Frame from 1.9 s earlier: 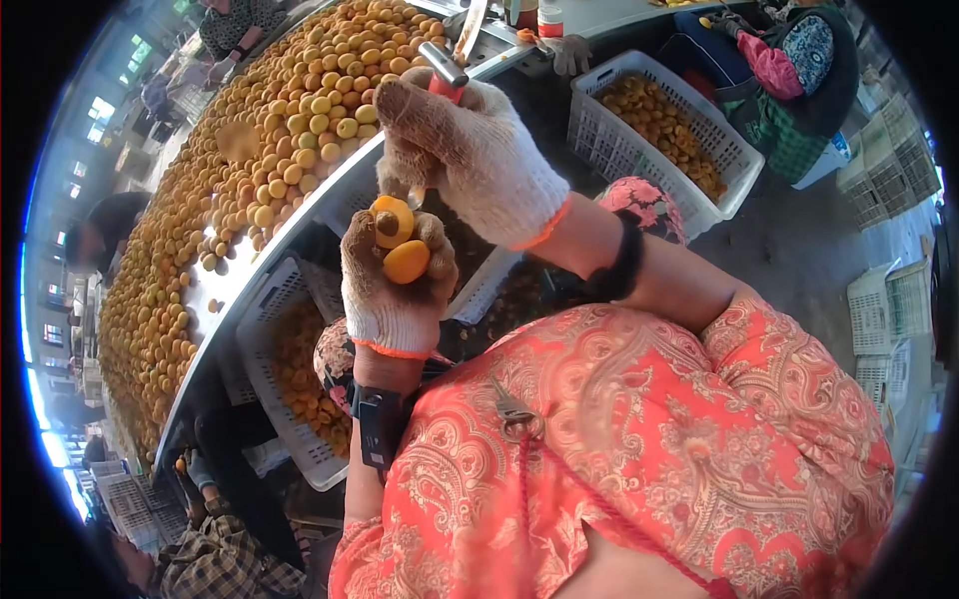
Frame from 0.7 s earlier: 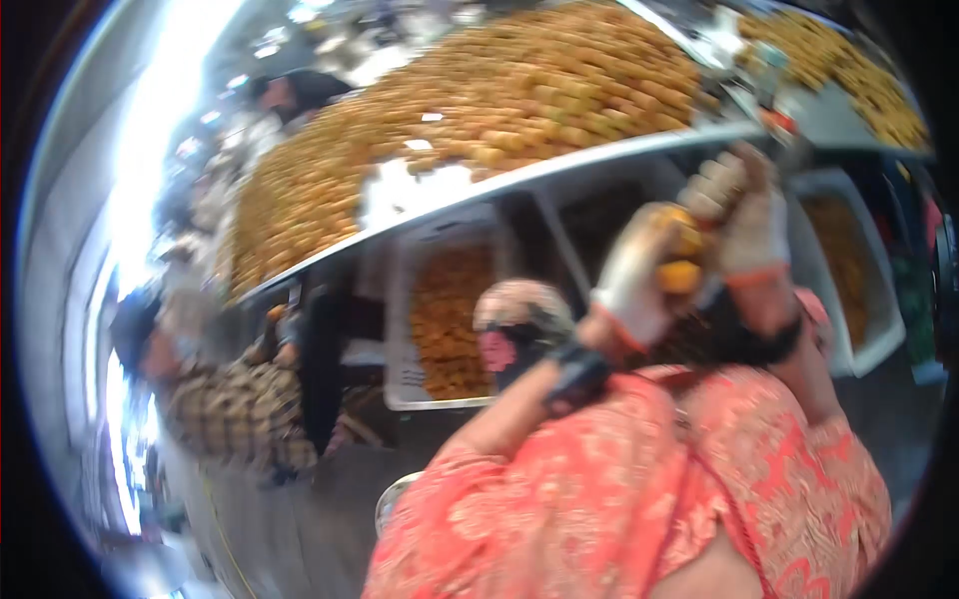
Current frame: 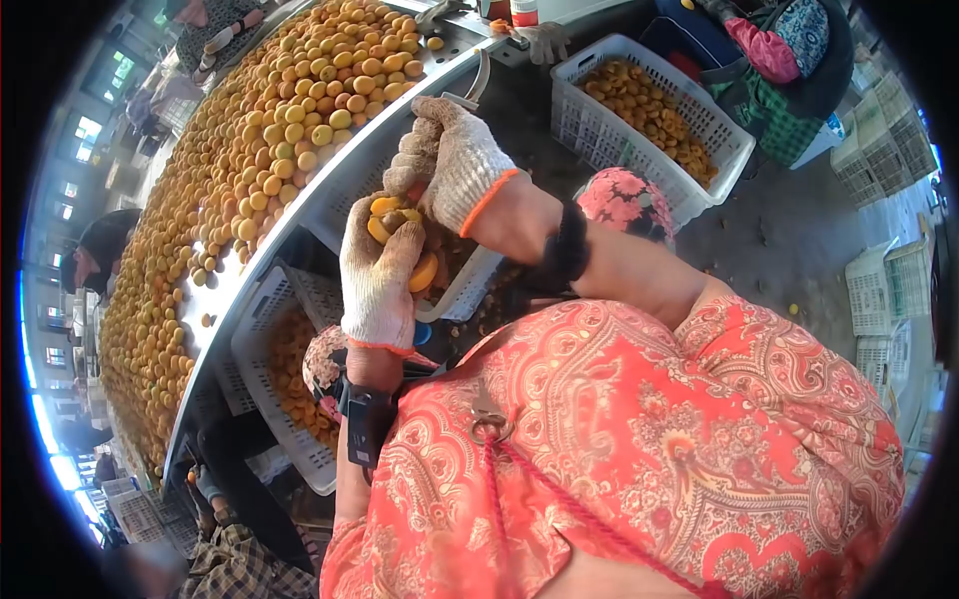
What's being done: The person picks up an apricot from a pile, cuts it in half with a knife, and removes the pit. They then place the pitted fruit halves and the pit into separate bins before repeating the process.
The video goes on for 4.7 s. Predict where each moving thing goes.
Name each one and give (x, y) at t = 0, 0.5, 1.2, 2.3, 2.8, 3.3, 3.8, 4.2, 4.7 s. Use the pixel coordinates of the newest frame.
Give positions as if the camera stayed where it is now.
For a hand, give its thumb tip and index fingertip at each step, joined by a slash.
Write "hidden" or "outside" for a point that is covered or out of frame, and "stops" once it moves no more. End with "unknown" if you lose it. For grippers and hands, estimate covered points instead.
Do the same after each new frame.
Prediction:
red-handled curved knife: (458, 102) (450, 78) (447, 83) (363, 241) (363, 225) (393, 192) (398, 207) (388, 184) (315, 263)
halved orange apricot: (402, 240) (396, 237) (386, 241) (403, 304) (390, 288) (261, 324) hidden hidden hidden
yellow-orange apricot: hidden hidden hidden hidden hidden hidden hidden (225, 227) (260, 260)
left hand: (414, 224)/(404, 197) (386, 223)/(396, 196) (378, 222)/(379, 199) (374, 243)/(406, 256) (368, 232)/(400, 249) (247, 306)/(254, 300) (228, 255)/(213, 250) (227, 230)/(221, 217) (264, 282)/(254, 237)
right hand: (421, 100)/(429, 127) (409, 77)/(421, 112) (382, 81)/(389, 119) (378, 264)/(370, 240) (379, 242)/(370, 224) (399, 213)/(402, 195) (402, 223)/(409, 213) (391, 202)/(401, 196) (318, 289)/(341, 277)

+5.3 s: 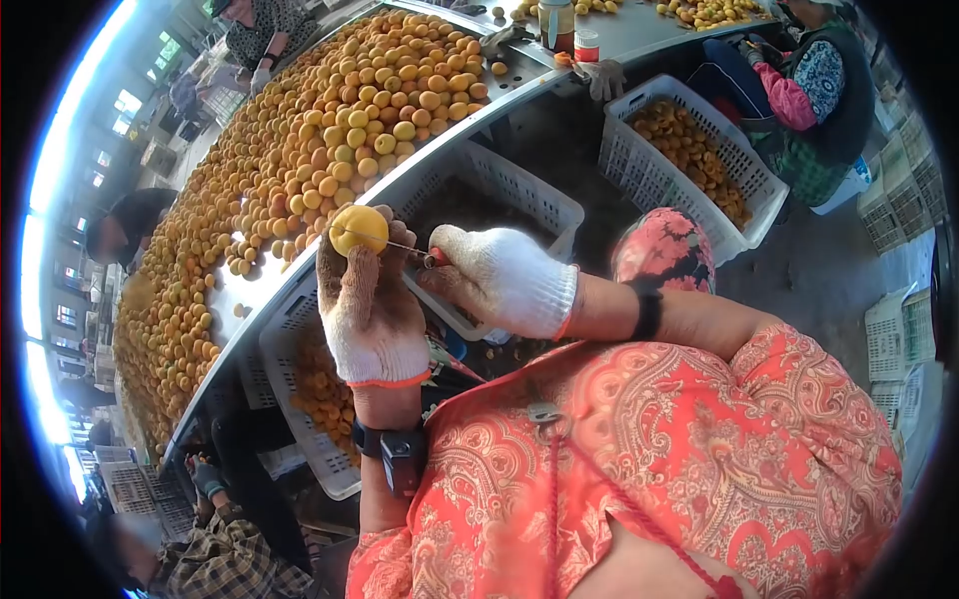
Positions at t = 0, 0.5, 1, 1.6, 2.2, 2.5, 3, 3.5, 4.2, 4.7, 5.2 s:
red-handled curved knife: (424, 255) (425, 236) (428, 226) (439, 238) (436, 180) (425, 192) (439, 198) (413, 224) (420, 272) (413, 252) (413, 239)
yellow-orange apricot: (360, 232) (378, 206) (393, 201) (400, 213) hidden hidden hidden hidden hidden hidden hidden
left hand: (358, 251)/(352, 210) (343, 221)/(394, 191) (357, 207)/(392, 186) (368, 201)/(399, 194) (413, 216)/(435, 192) (402, 222)/(433, 206) (420, 226)/(459, 228) (398, 234)/(445, 214) (431, 255)/(478, 253) (404, 269)/(454, 243) (396, 263)/(444, 236)
right hand: (425, 282)/(444, 263) (430, 260)/(440, 239) (436, 248)/(448, 230) (437, 261)/(446, 244) (425, 205)/(435, 199) (413, 216)/(429, 215) (433, 226)/(453, 209) (411, 244)/(427, 234) (433, 281)/(440, 260) (407, 274)/(431, 266) (409, 266)/(422, 249)

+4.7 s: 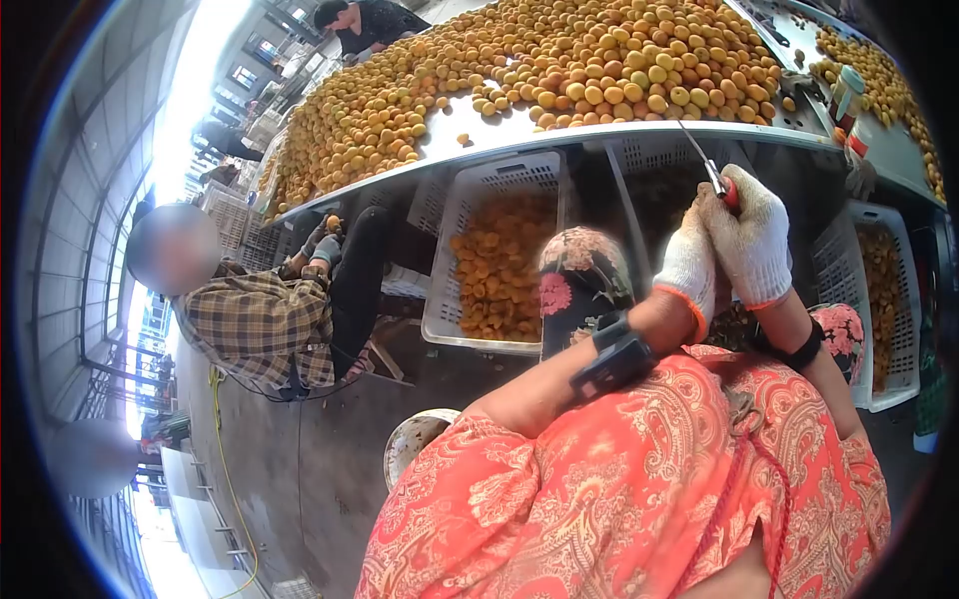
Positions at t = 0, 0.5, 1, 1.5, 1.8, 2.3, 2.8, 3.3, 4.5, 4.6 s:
red-handled curved knife: (716, 180) (725, 171) (713, 215) (709, 256) (731, 221) (743, 233) (788, 174) (740, 166) (824, 188) (822, 196)
yellow-orange apricot: hidden hidden hidden hidden hidden hidden (718, 238) (694, 222) stops
left hand: (689, 189)/(731, 200) (698, 177)/(732, 188) (719, 228)/(742, 245) (737, 276)/(748, 264) (710, 209)/(744, 220) (716, 199)/(735, 225) (707, 242)/(721, 205) (677, 191)/(706, 200) (708, 217)/(713, 199) (706, 217)/(709, 193)
right hand: (703, 191)/(721, 199) (714, 185)/(724, 183) (716, 222)/(720, 219) (714, 253)/(723, 247) (728, 233)/(746, 214) (721, 247)/(722, 205) (754, 178)/(737, 181) (713, 193)/(707, 193) (764, 172)/(755, 198) (762, 177)/(757, 199)

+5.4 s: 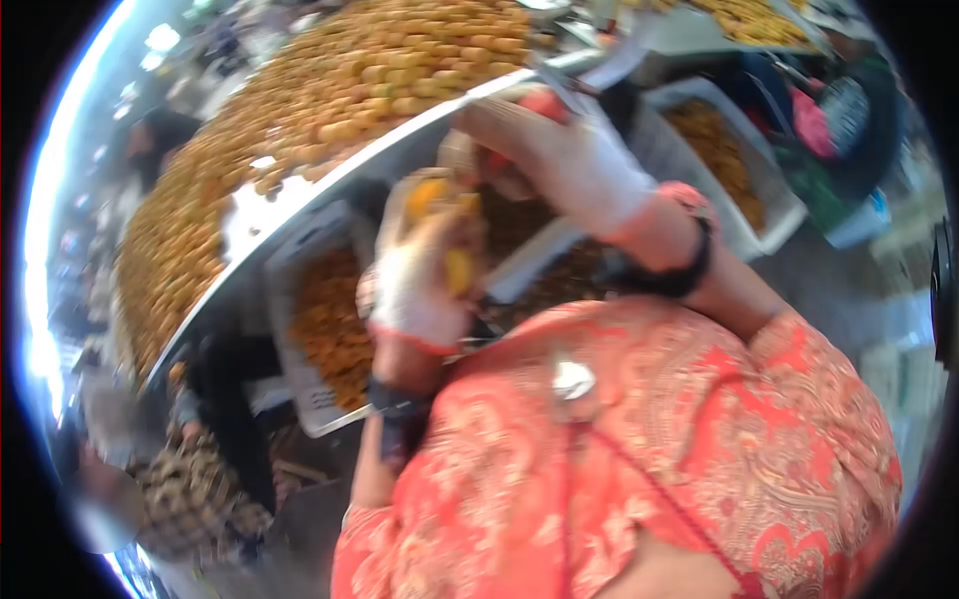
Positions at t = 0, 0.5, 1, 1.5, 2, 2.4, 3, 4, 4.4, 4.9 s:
red-handled curved knife: (557, 93) (559, 101) (516, 182) (574, 77) (488, 142) (451, 187) (504, 137) (484, 183) (471, 191) (474, 195)
yellow-orange apricot: (442, 225) (478, 240) (494, 221) (495, 212) (474, 203) (430, 233) hidden hidden hidden hidden
left hand: (454, 209)/(451, 184) (501, 224)/(490, 199) (509, 214)/(512, 180) (509, 201)/(513, 178) (486, 176)/(492, 182) (415, 178)/(447, 194) (261, 247)/(260, 242) (302, 190)/(302, 173) (314, 182)/(309, 168) (317, 185)/(307, 165)
right hand: (463, 121)/(479, 162) (490, 82)/(526, 164) (525, 46)/(534, 92) (527, 57)/(546, 102) (475, 167)/(489, 155) (459, 197)/(446, 177) (498, 168)/(501, 163) (481, 197)/(488, 200) (468, 203)/(476, 207) (471, 206)/(480, 210)

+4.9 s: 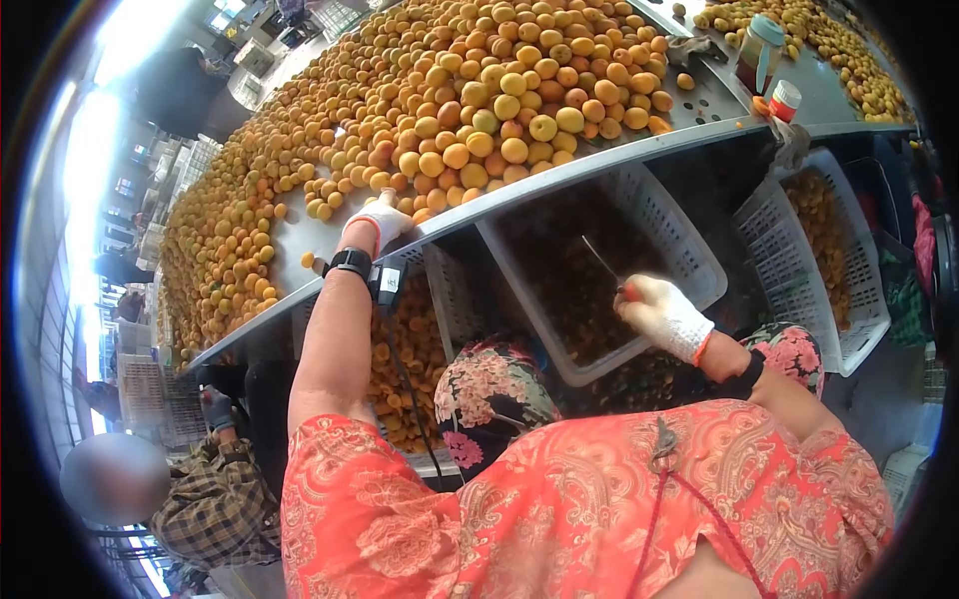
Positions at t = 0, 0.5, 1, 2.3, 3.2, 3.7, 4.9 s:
red-handled curved knife: (623, 288) (621, 285) (629, 267) (659, 286) (651, 295) (650, 300) (643, 304)
left hand: (408, 226)/(391, 193) (376, 213)/(346, 190) (309, 439)/(297, 418) (304, 248)/(289, 219) (354, 215)/(346, 208) (374, 138)/(370, 151) (427, 156)/(423, 148)
right hand: (622, 305)/(627, 304) (619, 305)/(626, 304) (623, 288)/(623, 289) (663, 304)/(667, 299) (656, 308)/(662, 301) (658, 317)/(662, 307) (652, 319)/(653, 309)

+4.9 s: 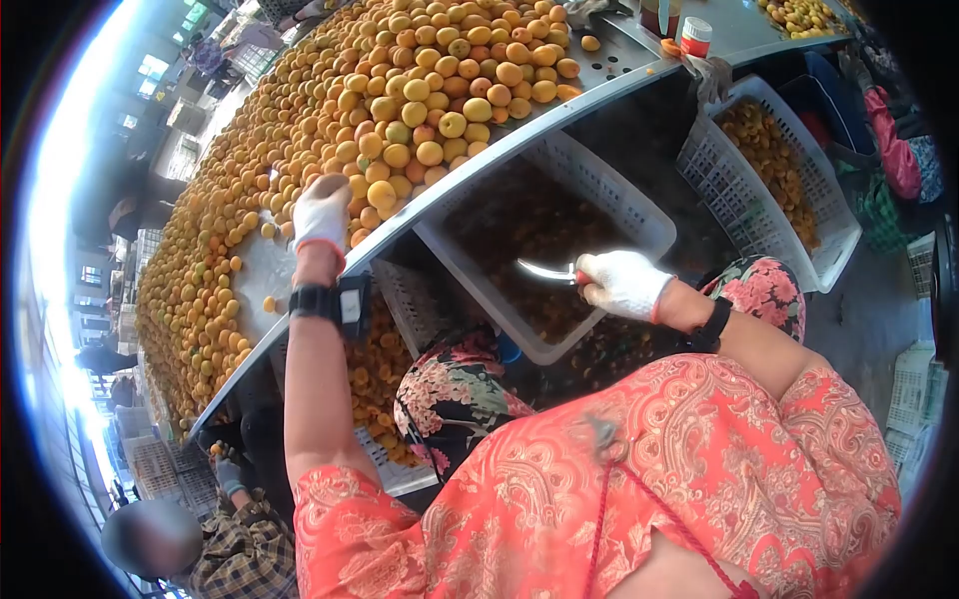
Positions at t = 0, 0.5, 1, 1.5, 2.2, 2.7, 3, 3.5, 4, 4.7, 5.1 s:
red-handled curved knife: (574, 276) (575, 270) (577, 272) (557, 250) (527, 377) (530, 356) (528, 331) (556, 349) (543, 316) (517, 317) (530, 337)
pale yellow apricot: hidden hidden hidden (368, 296) (449, 372) (475, 354) (485, 328) (486, 341) (502, 336) (493, 309) (502, 322)
left hand: (346, 188)/(343, 180) (350, 208)/(354, 200) (395, 197)/(381, 178) (338, 293)/(353, 270) (417, 405)/(456, 331) (449, 373)/(496, 317) (485, 351)/(483, 294) (503, 362)/(466, 302) (507, 354)/(507, 311) (454, 316)/(501, 292) (457, 333)/(505, 297)
right hand: (586, 288)/(586, 279) (587, 284)/(587, 273) (589, 285)/(588, 276) (558, 264)/(559, 268) (526, 419)/(544, 386) (524, 388)/(512, 331) (541, 374)/(550, 336) (565, 381)/(553, 365) (549, 369)/(545, 343) (520, 359)/(539, 329) (533, 379)/(543, 345)

